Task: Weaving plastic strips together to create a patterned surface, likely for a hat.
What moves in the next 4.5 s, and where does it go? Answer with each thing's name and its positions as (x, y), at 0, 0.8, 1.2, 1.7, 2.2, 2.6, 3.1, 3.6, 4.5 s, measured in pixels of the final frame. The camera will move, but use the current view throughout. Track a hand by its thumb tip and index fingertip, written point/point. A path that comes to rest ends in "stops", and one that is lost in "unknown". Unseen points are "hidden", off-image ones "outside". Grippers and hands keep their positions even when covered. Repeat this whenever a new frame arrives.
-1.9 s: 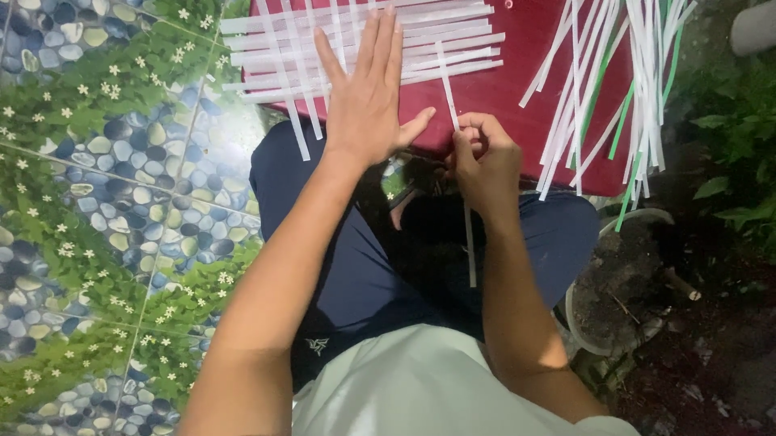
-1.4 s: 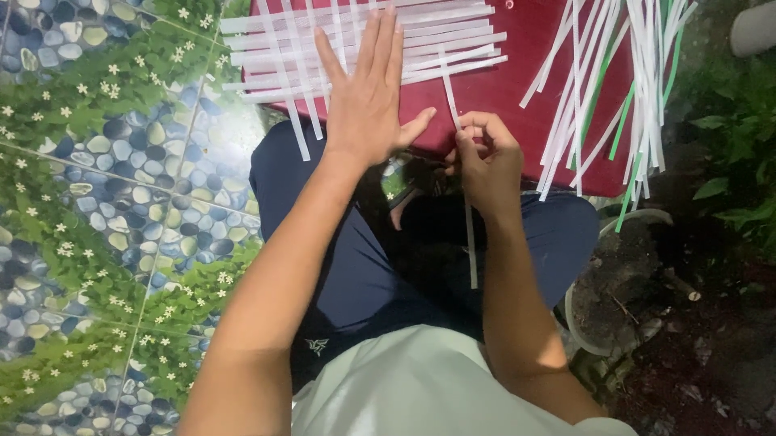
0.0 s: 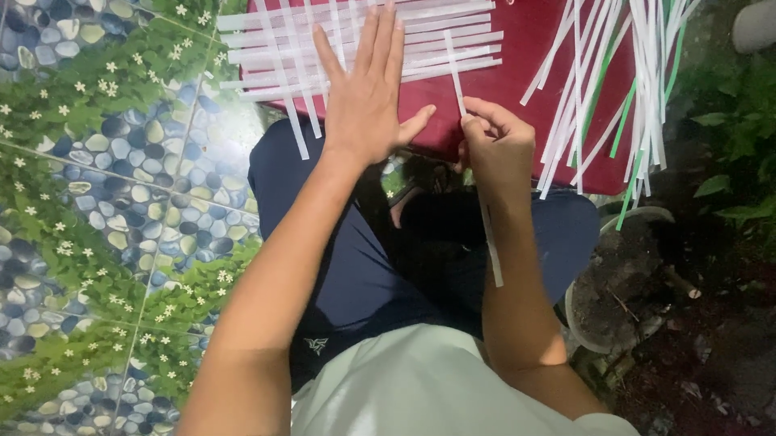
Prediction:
white plastic strip: (472, 157) (459, 149) (458, 149) (458, 148) (457, 141) (451, 134) (446, 129) (449, 133) (459, 144)
left hand: (440, 105)/(401, 18) (439, 104)/(397, 17) (439, 103)/(397, 16) (439, 103)/(398, 15) (440, 102)/(400, 16) (439, 104)/(399, 18) (441, 105)/(397, 13) (438, 44)/outside (350, 39)/outside
right hand: (466, 119)/(458, 101) (455, 110)/(444, 96) (454, 111)/(446, 97) (454, 111)/(444, 98) (454, 104)/(443, 91) (444, 97)/(439, 91) (441, 93)/(434, 88) (442, 94)/(435, 90) (451, 107)/(446, 102)

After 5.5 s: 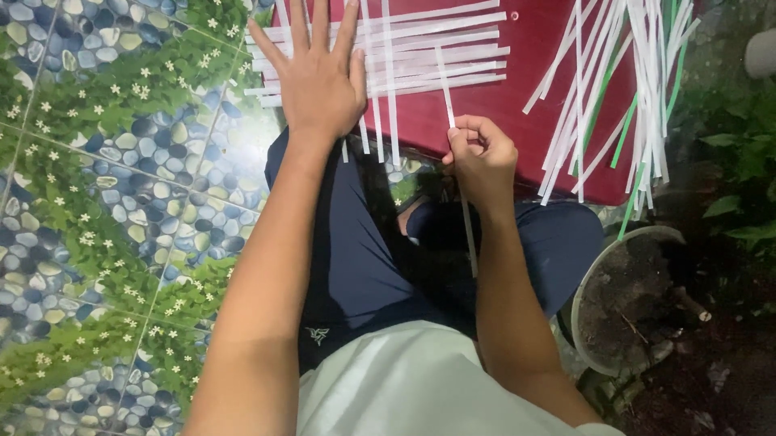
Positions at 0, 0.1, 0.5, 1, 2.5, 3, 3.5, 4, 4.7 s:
white plastic strip: (458, 161) (458, 161) (454, 161) (449, 171) (453, 176) (449, 174) (433, 174) stops
left hand: (362, 45)/outside (362, 45)/outside (361, 44)/outside (360, 44)/outside (357, 43)/outside (360, 43)/outside (359, 43)/outside (427, 78)/(441, 32) (423, 120)/(422, 85)
right hand: (455, 131)/(449, 126) (454, 132)/(449, 125) (451, 128)/(444, 117) (445, 139)/(441, 128) (446, 142)/(441, 132) (439, 142)/(434, 123) (424, 144)/(419, 124) (429, 143)/(429, 123) (474, 60)/(502, 43)

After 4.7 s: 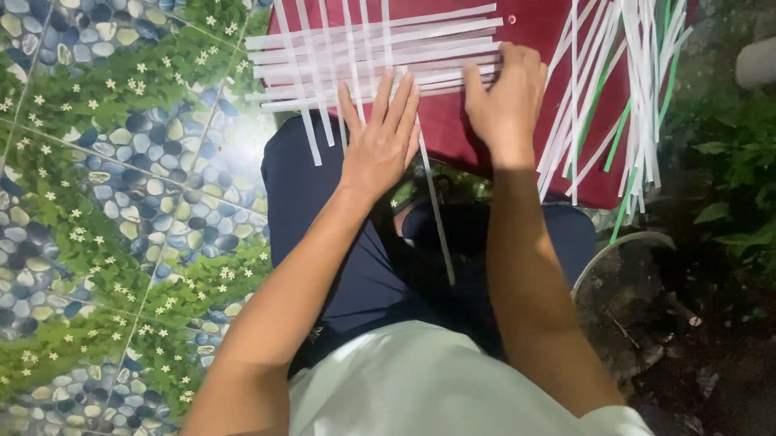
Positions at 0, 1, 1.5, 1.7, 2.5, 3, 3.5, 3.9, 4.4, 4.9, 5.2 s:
white plastic strip: (428, 170) (426, 167) (427, 170) (426, 170) (429, 168) (429, 168) (429, 168) (429, 169) (429, 168) (427, 166) (412, 171)
left hand: (420, 120)/(419, 85) (418, 120)/(418, 83) (417, 120)/(415, 86) (414, 118)/(415, 86) (417, 122)/(416, 85) (416, 120)/(415, 85) (415, 121)/(417, 85) (419, 123)/(415, 86) (415, 121)/(416, 82) (415, 127)/(416, 83) (410, 115)/(395, 74)
right hand: (471, 61)/(499, 45) (447, 66)/(455, 47) (420, 67)/(415, 61) (411, 64)/(414, 64) (414, 63)/(412, 54) (411, 61)/(409, 61) (413, 43)/(413, 38) (407, 70)/(411, 48) (425, 80)/(438, 44) (422, 80)/(427, 52) (412, 119)/(415, 59)

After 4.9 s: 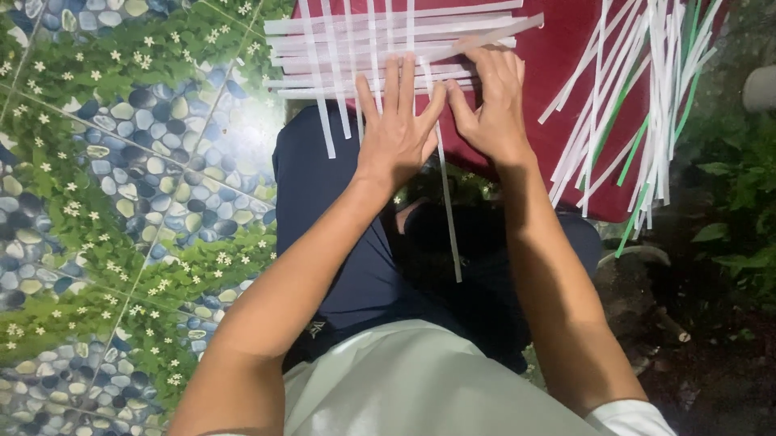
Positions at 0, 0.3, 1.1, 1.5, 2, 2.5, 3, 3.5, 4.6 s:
white plastic strip: (443, 167) (428, 171) (421, 162) (422, 161) (423, 159) (423, 159) (424, 158) (424, 158) (431, 157)
left hand: (433, 127)/(440, 82) (431, 115)/(419, 71) (435, 109)/(437, 67) (433, 111)/(436, 66) (434, 111)/(436, 65) (434, 112)/(436, 65) (433, 111)/(433, 65) (437, 111)/(416, 62) (443, 114)/(415, 62)
right hand: (449, 80)/(457, 51) (435, 119)/(445, 58) (434, 105)/(446, 55) (446, 87)/(465, 51) (496, 49)/(499, 33) (508, 32)/(516, 9) (461, 42)/outside (436, 54)/(489, 3) (424, 97)/outside

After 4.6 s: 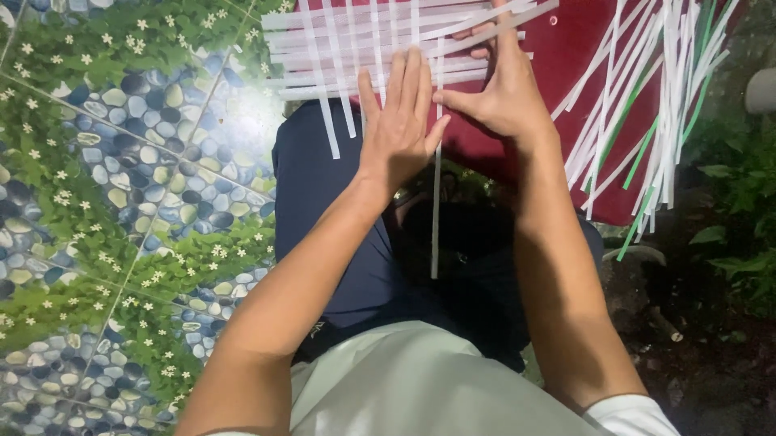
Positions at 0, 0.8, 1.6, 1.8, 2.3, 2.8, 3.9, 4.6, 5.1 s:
white plastic strip: (438, 157) (434, 144) (435, 142) (434, 142) (434, 142) (435, 141) (435, 141) (441, 148) (445, 152)
left hand: (451, 113)/(424, 58) (454, 117)/(425, 60) (458, 120)/(426, 59) (457, 118)/(426, 59) (457, 120)/(425, 58) (459, 120)/(424, 60) (459, 117)/(425, 59) (466, 120)/(423, 63) (379, 50)/outside
right hand: (433, 95)/outside (439, 93)/outside (537, 17)/outside (527, 7)/outside (472, 26)/(478, 10) (485, 13)/(487, 11) (512, 42)/(522, 9) (501, 79)/(531, 40) (434, 131)/(443, 97)

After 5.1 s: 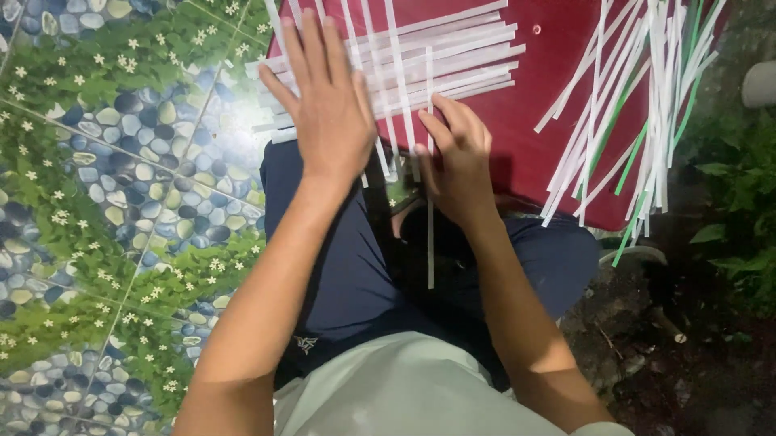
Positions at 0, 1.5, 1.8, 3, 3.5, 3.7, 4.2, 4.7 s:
left hand: (359, 68)/(322, 15) (362, 72)/(331, 12) (369, 77)/(337, 18) (447, 85)/(425, 18) (442, 88)/(422, 20) (442, 87)/(412, 18) stops
right hand: (417, 147)/(425, 114) (444, 128)/(450, 107) (454, 112)/(458, 85) (528, 60)/(528, 44) (525, 38)/(527, 36) (522, 35)/(531, 27) (525, 39)/(522, 36) (511, 57)/(530, 18)

